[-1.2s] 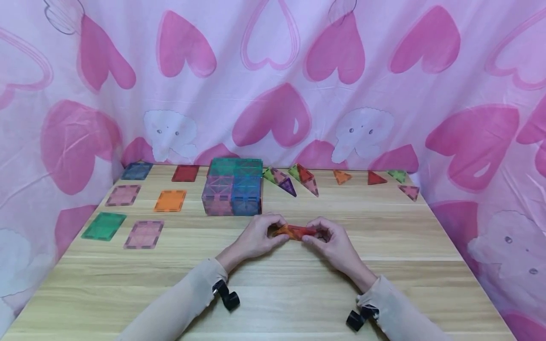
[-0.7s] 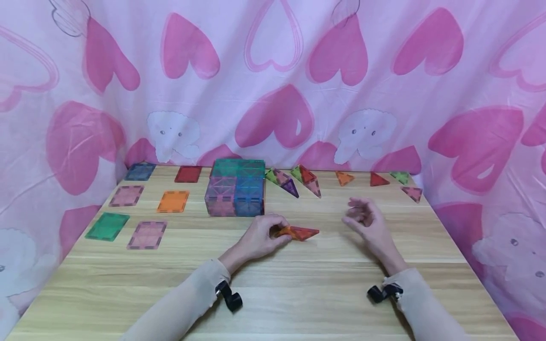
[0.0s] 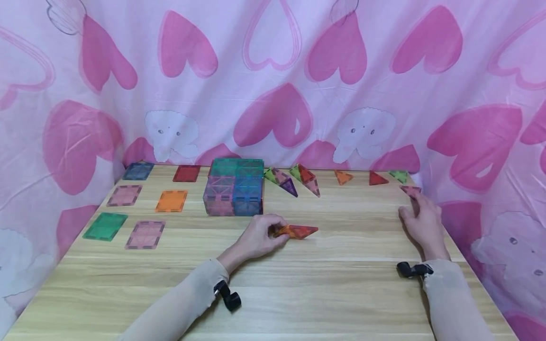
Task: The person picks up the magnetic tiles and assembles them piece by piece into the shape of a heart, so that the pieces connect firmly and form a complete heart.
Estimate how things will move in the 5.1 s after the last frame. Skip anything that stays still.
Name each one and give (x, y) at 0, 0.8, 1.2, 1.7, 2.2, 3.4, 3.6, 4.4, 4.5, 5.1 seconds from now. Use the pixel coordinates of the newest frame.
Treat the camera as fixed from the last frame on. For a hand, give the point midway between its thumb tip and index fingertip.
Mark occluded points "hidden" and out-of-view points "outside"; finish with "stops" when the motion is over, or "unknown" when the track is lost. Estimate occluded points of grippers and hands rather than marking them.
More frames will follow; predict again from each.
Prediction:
orange triangle tile: (288, 231) (288, 231) (288, 231) (288, 231) (308, 231) (325, 177) (322, 173) stops
red triangle tile: (304, 231) (304, 230) (303, 229) (302, 230) (323, 230) (335, 180) (331, 175) stops
pink triangle tile: (412, 190) (383, 212) (344, 224) (319, 233) (339, 232) (340, 191) (336, 187) stops
orange triangle tile: (343, 177) (343, 177) (343, 177) (343, 177) (343, 177) (343, 177) (343, 177) (341, 177) (344, 178) (355, 220)
right hand: (410, 199) (384, 209) (338, 227) (315, 240) (337, 239) (341, 193) (338, 188) (351, 184) (352, 186) (360, 223)

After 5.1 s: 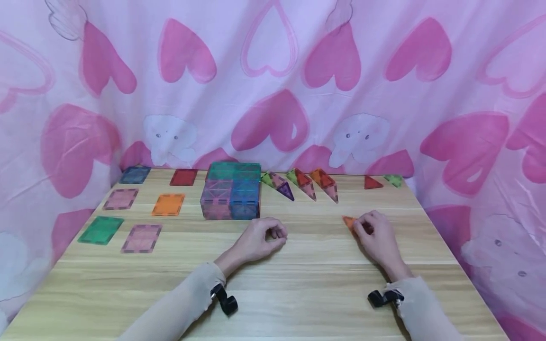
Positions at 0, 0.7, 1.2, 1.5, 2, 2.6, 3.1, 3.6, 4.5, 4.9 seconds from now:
orange triangle tile: (351, 224) (293, 243) (293, 243) (291, 242) (290, 236) stops
red triangle tile: (371, 183) (371, 183) (371, 183) (371, 182) (368, 191) (367, 206) (328, 221) (305, 235) stops
right hand: (356, 227) (318, 236) (366, 201) (372, 192) (368, 198) (364, 204) (331, 224) (307, 240) (400, 193) (392, 191)

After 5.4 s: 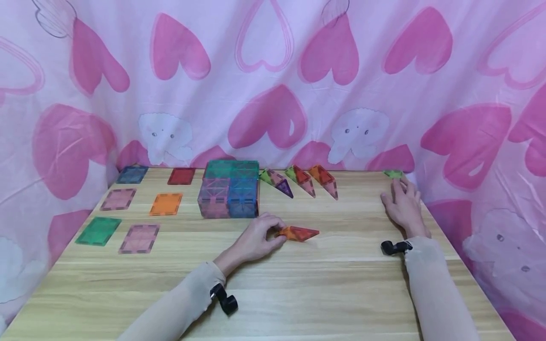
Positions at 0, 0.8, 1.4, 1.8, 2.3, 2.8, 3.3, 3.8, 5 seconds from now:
orange triangle tile: (289, 234) (289, 234) (289, 233) (288, 234) (298, 245) (296, 248) stops
red triangle tile: (305, 233) (304, 233) (304, 233) (303, 233) (313, 243) (312, 245) stops
light green triangle tile: (394, 174) (382, 200) (339, 230) (319, 239) (329, 248) stops
orange square tile: (165, 204) (165, 204) (165, 204) (165, 204) (165, 204) (165, 204) (165, 204) (165, 204) (200, 184)
left hand: (287, 237) (287, 237) (287, 237) (287, 237) (287, 233) (199, 201) (168, 198) (169, 204) (200, 188)
right hand: (393, 186) (382, 201) (336, 235) (311, 245) (321, 251) stops

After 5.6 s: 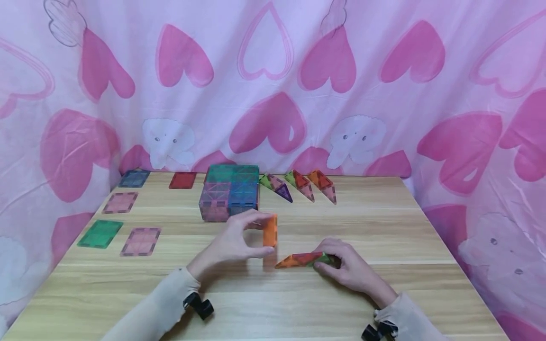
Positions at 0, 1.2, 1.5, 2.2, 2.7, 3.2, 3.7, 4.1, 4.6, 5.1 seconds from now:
orange triangle tile: (315, 177) (315, 177) (315, 177) (319, 180) (345, 202) (306, 224) (292, 231) stops
red triangle tile: (324, 181) (324, 181) (324, 181) (330, 184) (359, 203) (322, 223) (304, 229) stops
pink triangle tile: (330, 193) (330, 193) (330, 193) (338, 194) (371, 213) (336, 226) (318, 234) stops
orange square tile: (270, 234) (279, 244) stops
left hand: (274, 235) (282, 248) stops
right hand: (314, 265) (344, 214) (342, 196) (342, 195) (377, 213) (340, 227) (322, 235) (320, 234) (319, 234) (314, 246)

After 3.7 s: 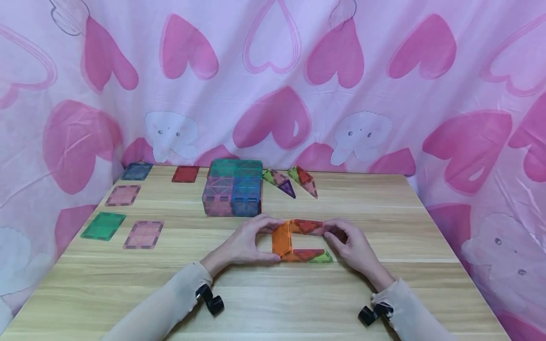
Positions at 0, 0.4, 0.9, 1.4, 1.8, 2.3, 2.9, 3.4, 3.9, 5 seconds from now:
red square tile: (185, 174) (185, 174) (185, 174) (185, 174) (185, 174) (185, 174) (187, 175) (185, 186) (190, 190) (227, 179)
left hand: (284, 243) (284, 243) (284, 243) (285, 243) (275, 230) (193, 166) (188, 181) (187, 189) (183, 189) (223, 179)
right hand: (324, 231) (323, 231) (323, 230) (317, 242) stops

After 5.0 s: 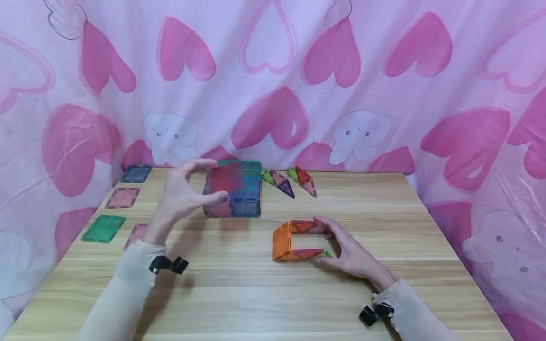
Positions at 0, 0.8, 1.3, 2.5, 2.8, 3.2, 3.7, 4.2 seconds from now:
red square tile: (225, 180) (305, 235) stops
pink square tile: (136, 236) (136, 236) (136, 236) (136, 236) (146, 237) (151, 236) (156, 237) (176, 226)
left hand: (222, 180) (303, 235) (297, 220) (160, 216) (155, 232) (158, 237) (156, 239) (176, 229)

